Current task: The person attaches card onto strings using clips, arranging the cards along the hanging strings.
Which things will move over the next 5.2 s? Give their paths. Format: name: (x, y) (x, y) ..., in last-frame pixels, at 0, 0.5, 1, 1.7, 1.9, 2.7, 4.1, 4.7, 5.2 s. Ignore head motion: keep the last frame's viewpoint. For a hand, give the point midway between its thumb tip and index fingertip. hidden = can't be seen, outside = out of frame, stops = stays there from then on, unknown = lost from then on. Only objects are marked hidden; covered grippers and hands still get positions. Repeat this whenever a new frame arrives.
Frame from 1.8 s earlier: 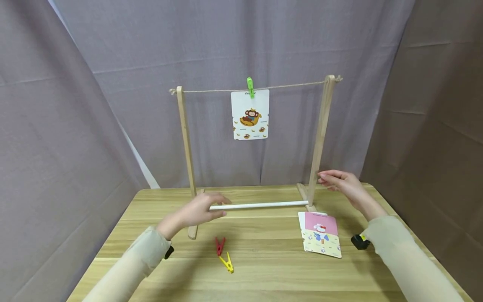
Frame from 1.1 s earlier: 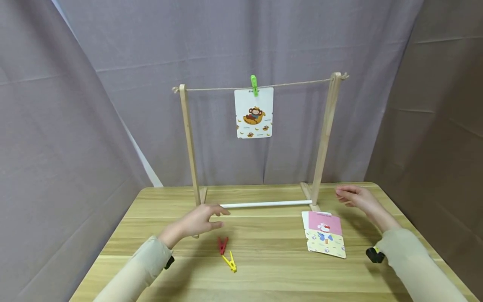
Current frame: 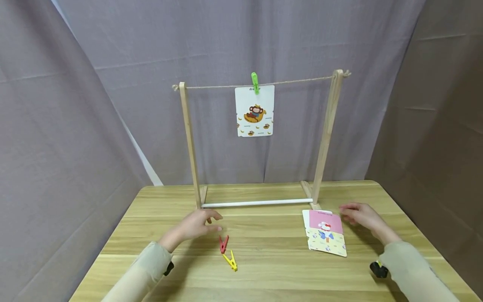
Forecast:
left hand: (230, 222) (231, 224) (231, 228) (231, 231) (233, 233) (236, 238) stops
right hand: (348, 208) (348, 211) (347, 215) (344, 219) stops

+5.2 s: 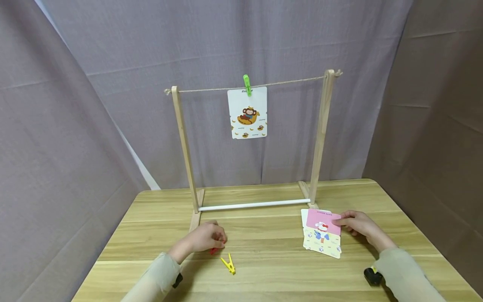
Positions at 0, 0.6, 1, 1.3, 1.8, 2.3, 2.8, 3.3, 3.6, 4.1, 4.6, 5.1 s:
pink and yellow cartoon card: (323, 233) (323, 233) (324, 233) (325, 232) (327, 231) (329, 229) (330, 226) (334, 218) (337, 212) (340, 200) (345, 189) (347, 183)
red clothespin: (216, 248) (215, 248) (215, 242) (215, 238) stops
right hand: (343, 220) (343, 220) (343, 221) (344, 221) (345, 221) (348, 220) (348, 217) (354, 208) (358, 203) (363, 192) (369, 182) (372, 177)

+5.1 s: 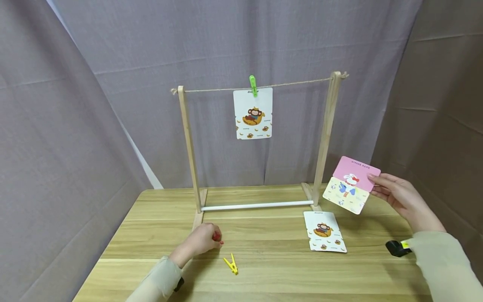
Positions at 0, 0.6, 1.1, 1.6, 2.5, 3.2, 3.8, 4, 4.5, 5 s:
pink and yellow cartoon card: (352, 185) (351, 181) (352, 178) (353, 173) (355, 164) (347, 155) (338, 148) (332, 146) (315, 144) hidden
red clothespin: (217, 237) (214, 233) (210, 220) (206, 207) (202, 192) (202, 178) (203, 168) (205, 165) (204, 163) hidden
left hand: (229, 242) (228, 237) (223, 223) (219, 208) (214, 192) (214, 179) (217, 168) (218, 165) (218, 162) unknown
right hand: (377, 179) (376, 175) (377, 173) (380, 168) (383, 158) (375, 148) (364, 140) (358, 138) (339, 135) unknown

